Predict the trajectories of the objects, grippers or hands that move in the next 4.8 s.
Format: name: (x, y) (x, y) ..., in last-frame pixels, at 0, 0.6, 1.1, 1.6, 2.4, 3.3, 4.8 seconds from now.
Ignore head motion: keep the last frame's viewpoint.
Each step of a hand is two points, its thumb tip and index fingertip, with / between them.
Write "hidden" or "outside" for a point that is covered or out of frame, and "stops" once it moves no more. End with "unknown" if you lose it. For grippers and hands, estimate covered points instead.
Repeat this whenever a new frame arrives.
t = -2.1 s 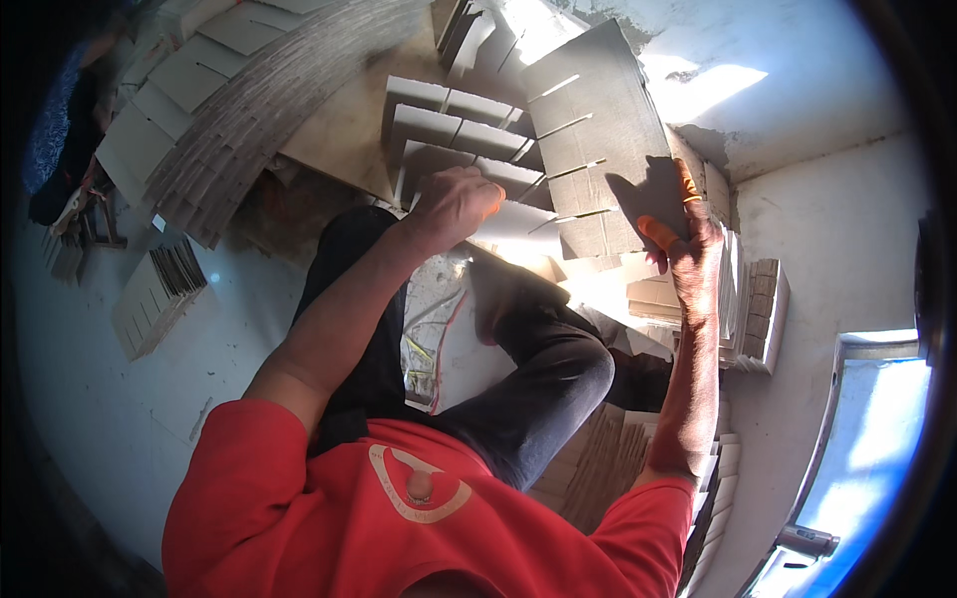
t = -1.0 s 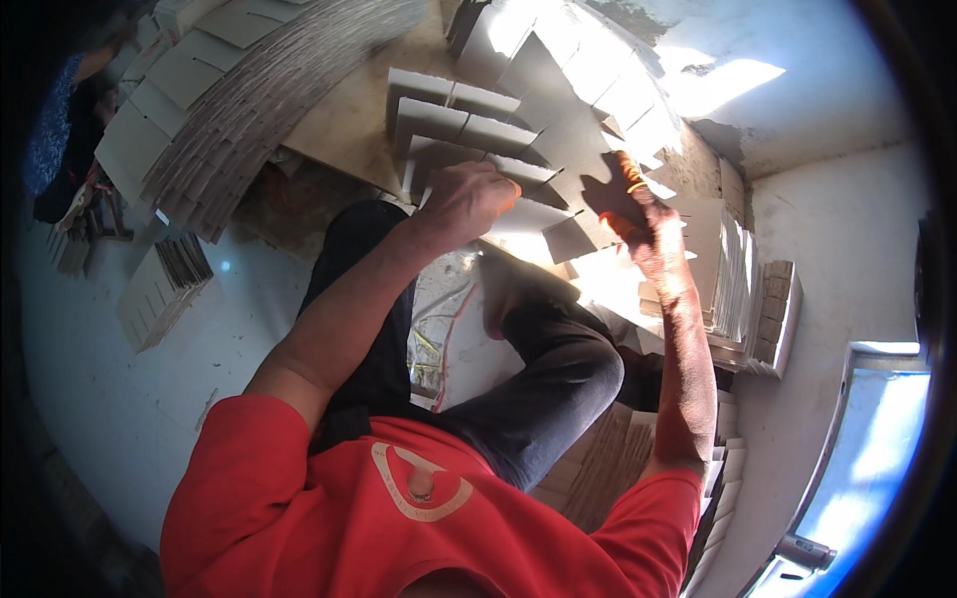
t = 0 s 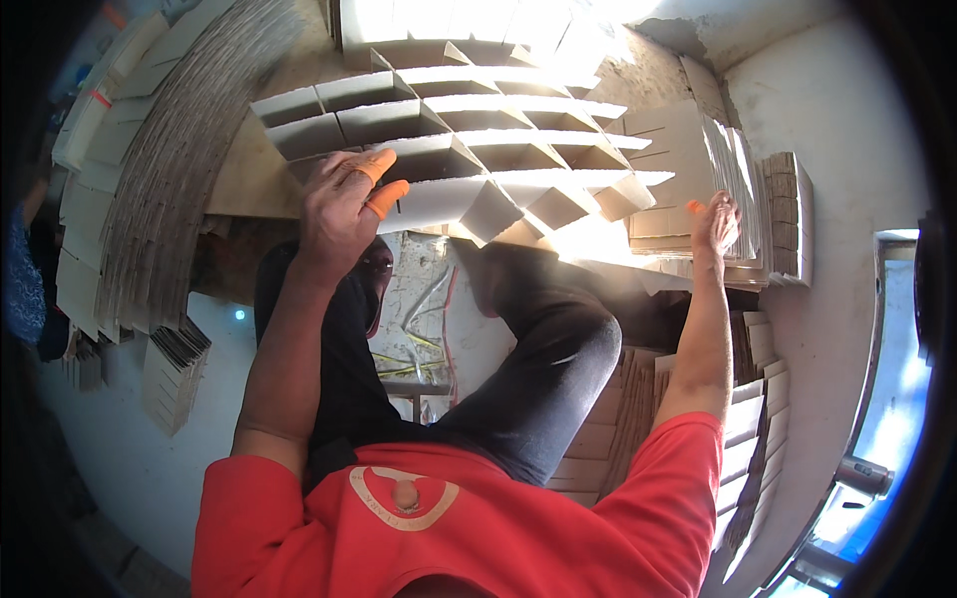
cardboard divider grid: (456, 138) (442, 142) (352, 145) (344, 150) (433, 133) (213, 78) (102, 150)
short slotted cardboard sheet: (668, 172) (699, 76) (411, 79) (401, 78) (390, 143) hidden hidden
short slotted cardboard sheet: hidden hidden hidden hidden (675, 175) (675, 175) (714, 94)
left hand: (395, 186)/(388, 153) (357, 204)/(339, 165) (358, 201)/(357, 188) (362, 198)/(364, 186) (371, 181)/(362, 110) (178, 136)/(168, 98) (419, 157)/(426, 123)
right hand: (697, 202)/(716, 199) (747, 141)/(767, 121) (492, 97)/(507, 26) (476, 102)/(457, 64) (492, 80)/(539, 34) (555, 151)/(563, 106) (726, 143)/(740, 149)

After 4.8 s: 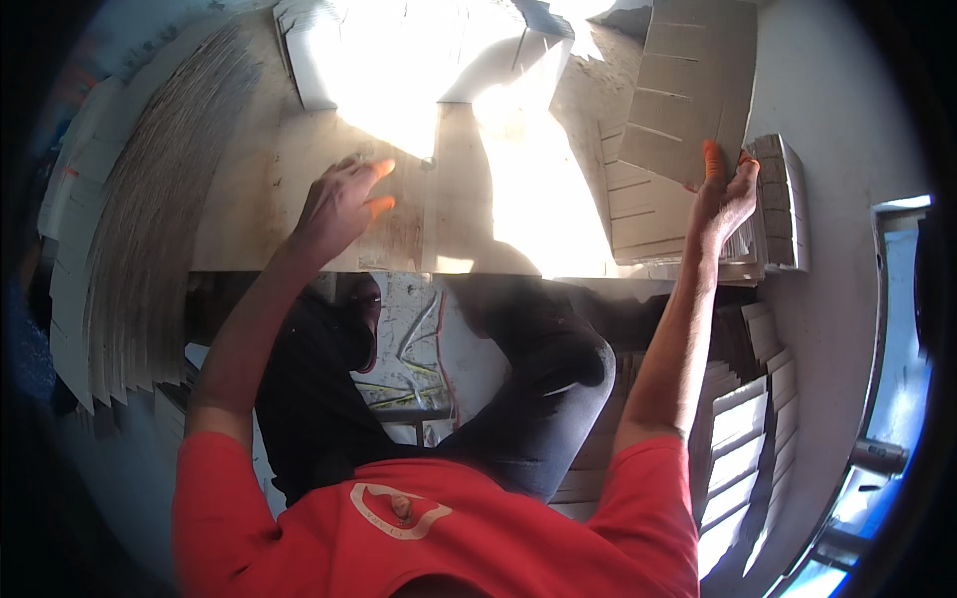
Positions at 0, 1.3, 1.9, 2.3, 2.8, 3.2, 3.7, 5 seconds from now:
short slotted cardboard sheet: (691, 90) (597, 45) (604, 55) (574, 65) (567, 51) (570, 34) (580, 41) (586, 39)
long slotted cardboard strip: (419, 52) (415, 93) (420, 105) (429, 103) (451, 123) (460, 137) stops
long slotted cardboard strip: hidden hidden hidden hidden hidden (414, 44) (417, 59) (473, 110)
left hand: (385, 199)/(386, 163) (476, 78)/(475, 78) (475, 91)/(470, 91) (497, 108)/(495, 99) (526, 129)/(519, 108) (481, 40)/(481, 13) (470, 38)/(473, 36) (541, 90)/(519, 61)
right hand: (708, 143)/(725, 146) (633, 112)/(651, 79) (631, 118)/(654, 82) (594, 115)/(623, 78) (580, 133)/(609, 92) (580, 129)/(613, 83) (587, 129)/(623, 81) (589, 151)/(618, 100)

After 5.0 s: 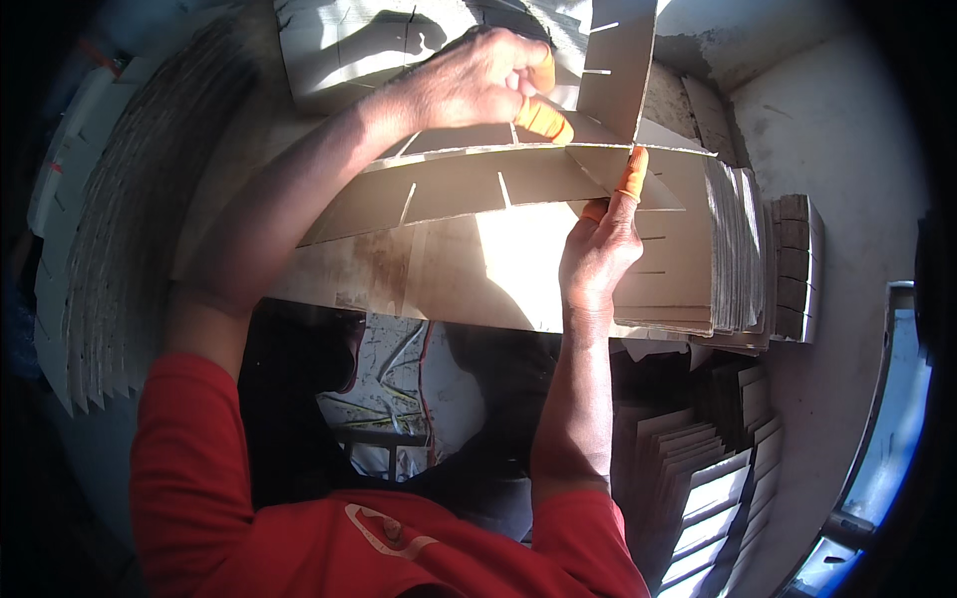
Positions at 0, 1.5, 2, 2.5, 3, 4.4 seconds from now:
short slotted cardboard sheet: (616, 75) (601, 75) (596, 77) (593, 98) (596, 93) (585, 108)
long slotted cardboard strip: (456, 187) (460, 226) (452, 229) (457, 220) (461, 226) (451, 246)
long slotted cardboard strip: (471, 147) (458, 174) (450, 178) (451, 178) (466, 180) (448, 198)
long slotted cardboard strip: hidden (411, 72) (423, 71) (472, 114) (470, 133) (467, 145)
left hand: (554, 131)/(533, 91) (484, 51)/(495, 48) (499, 55)/(508, 53) (552, 98)/(533, 67) (485, 47)/(496, 29) (502, 39)/(508, 36)
right hand: (601, 205)/(643, 152) (600, 213)/(642, 149) (597, 212)/(637, 154) (596, 218)/(635, 160) (594, 219)/(632, 159) (599, 227)/(621, 176)

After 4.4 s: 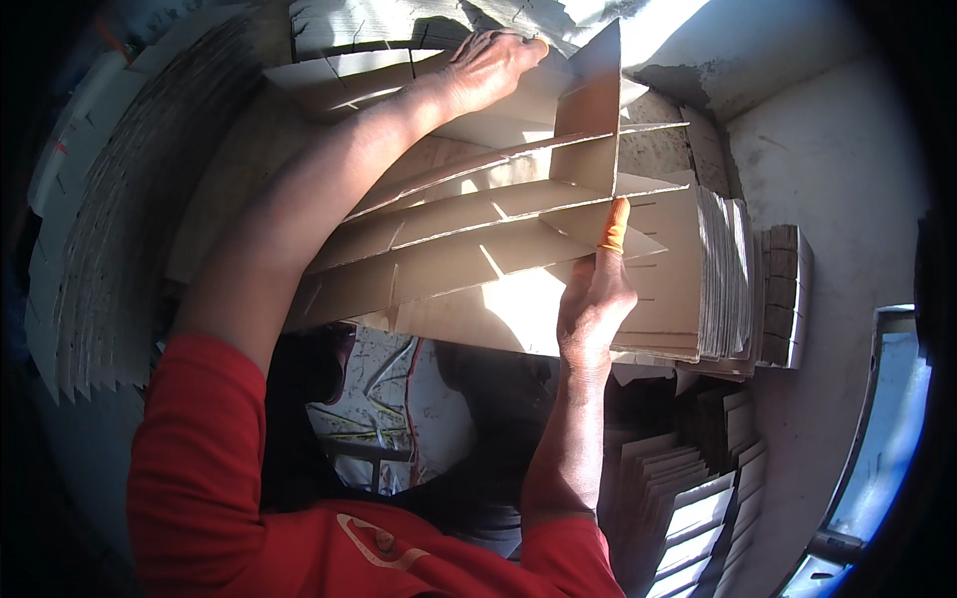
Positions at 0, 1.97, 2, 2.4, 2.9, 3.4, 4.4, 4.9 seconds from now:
short slotted cardboard sheet: (588, 138) (582, 235) (582, 235) hidden hidden hidden hidden (597, 207)
long slotted cardboard strip: (449, 266) (438, 291) (437, 291) (435, 289) (437, 288) (448, 294) (447, 279) (441, 284)
long slotted cardboard strip: (449, 218) (434, 242) (434, 242) (428, 233) (429, 230) (432, 230) (448, 228) (435, 230)
long slotted cardboard strip: (471, 167) (414, 198) (413, 198) (411, 190) (411, 187) (410, 189) (423, 175) (420, 186)
long slotted cardboard strip: (434, 82) (407, 153) (406, 153) (402, 144) (397, 141) (393, 142) (406, 133) (407, 145)
short slotted cardboard sheet: (661, 269) (767, 212) (762, 206) (594, 199) (570, 206) (552, 205) (527, 211) (515, 221)
left hand: (511, 64)/(518, 62) (409, 276)/(411, 232) (410, 281)/(411, 239) (415, 280)/(416, 270) (421, 274)/(422, 267) (428, 270)/(425, 266) (421, 262)/(435, 248) (431, 267)/(446, 251)
right hand: (594, 254)/(618, 206) (758, 283)/(779, 268) (763, 281)/(785, 258) (669, 293)/(706, 212) (646, 294)/(673, 215) (617, 288)/(641, 214) (567, 273)/(576, 195) (543, 314)/(536, 247)

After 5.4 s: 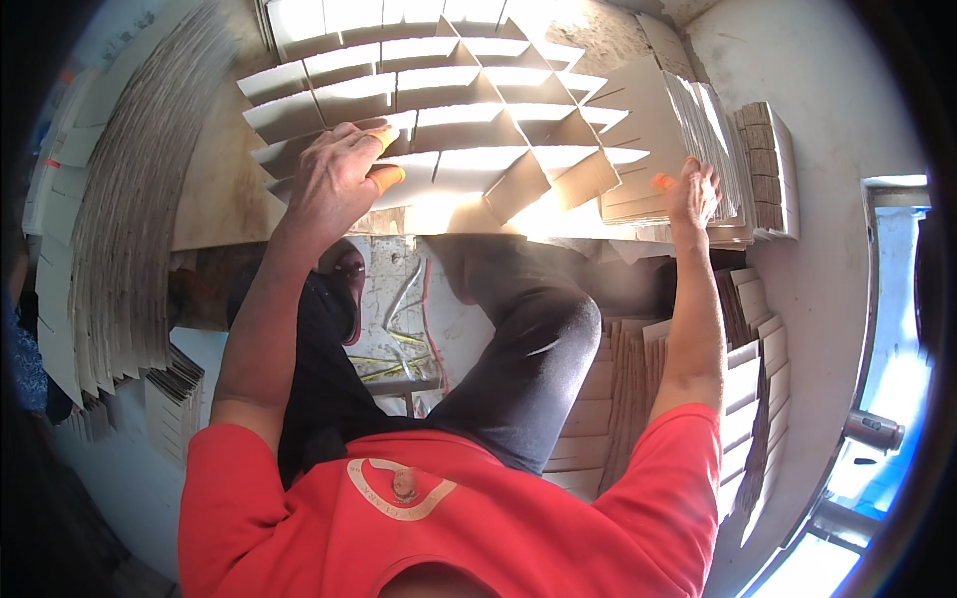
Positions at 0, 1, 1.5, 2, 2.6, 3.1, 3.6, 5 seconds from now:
short slotted cardboard sheet: (568, 120) hidden hidden hidden (570, 114) (570, 116) hidden (561, 86)
long slotted cardboard strip: (449, 172) hidden hidden hidden (427, 169) (434, 169) (381, 174) (372, 166)
long slotted cardboard strip: (441, 129) hidden hidden hidden (420, 124) (425, 124) (363, 131) (327, 124)
long slotted cardboard strip: (431, 90) hidden hidden hidden (407, 87) (417, 85) (348, 90) (300, 96)
long slotted cardboard strip: (416, 57) hidden hidden hidden (390, 56) (403, 54) (331, 58) (277, 70)
short slotted cardboard sheet: (498, 112) hidden hidden hidden (498, 108) (504, 109) hidden (462, 65)
short slotted cardboard sheet: (640, 135) (470, 70) (471, 74) (435, 81) (422, 114) (425, 112) hidden hidden
short slotted cardboard sheet: hidden hidden hidden (628, 129) (628, 129) (628, 129) (486, 36) (339, 90)
left hand: (390, 170)/(391, 129) (391, 173)/(390, 160) (392, 169)/(390, 157) (391, 165)/(391, 152) (392, 173)/(390, 143) (335, 172)/(322, 136) (336, 176)/(331, 153) (347, 165)/(344, 152)
right hand: (664, 177)/(689, 164) (551, 118)/(559, 33) (542, 117)/(547, 45) (489, 134)/(476, 65) (618, 134)/(622, 108) (678, 161)/(700, 162) (597, 61)/outside (383, 118)/(358, 58)

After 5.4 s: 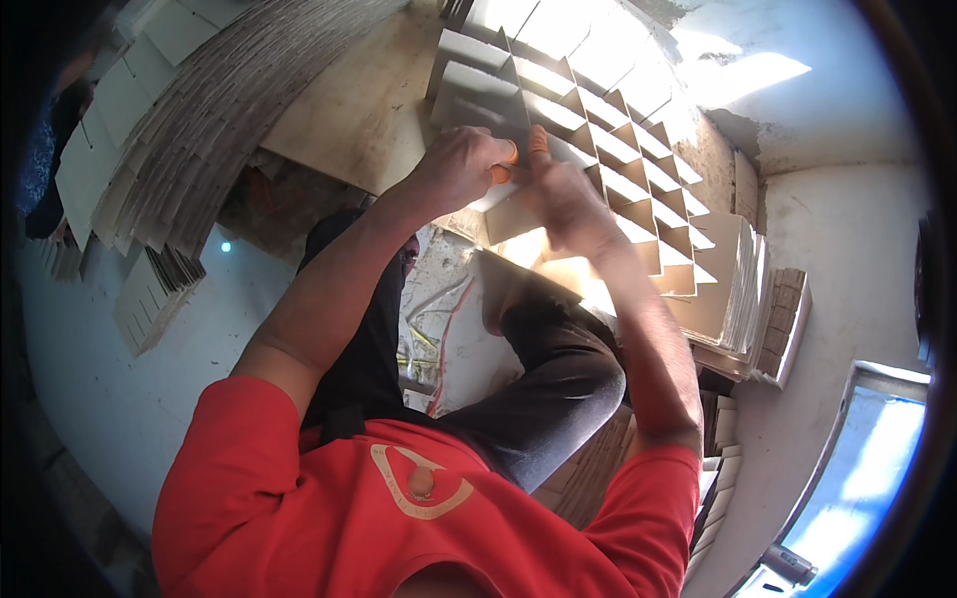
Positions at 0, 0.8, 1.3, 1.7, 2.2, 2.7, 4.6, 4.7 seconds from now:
cardboard divider grid: hidden (536, 184) (357, 5) (183, 35) (181, 20) stops
short slotted cardboard sheet: (718, 277) (718, 277) (718, 277) (718, 277) (718, 277) (721, 277) (748, 143) (746, 143)
long slotted cardboard strip: hidden hidden hidden (571, 64) (571, 64) (571, 64) (548, 91) (548, 93)
left hand: (502, 174)/(502, 161) (507, 151)/(527, 121) (343, 64)/(373, 8) (198, 48)/(187, 26) (480, 226)/(499, 192) (471, 228)/(478, 205) (624, 113)/(621, 112) (626, 119)/(621, 114)
right hand: (532, 186)/(542, 129) (569, 213)/(582, 182) (680, 241)/(713, 217) (687, 301)/(693, 293) (712, 310)/(731, 312) (725, 297)/(731, 309) (709, 198)/(749, 176) (707, 195)/(749, 177)

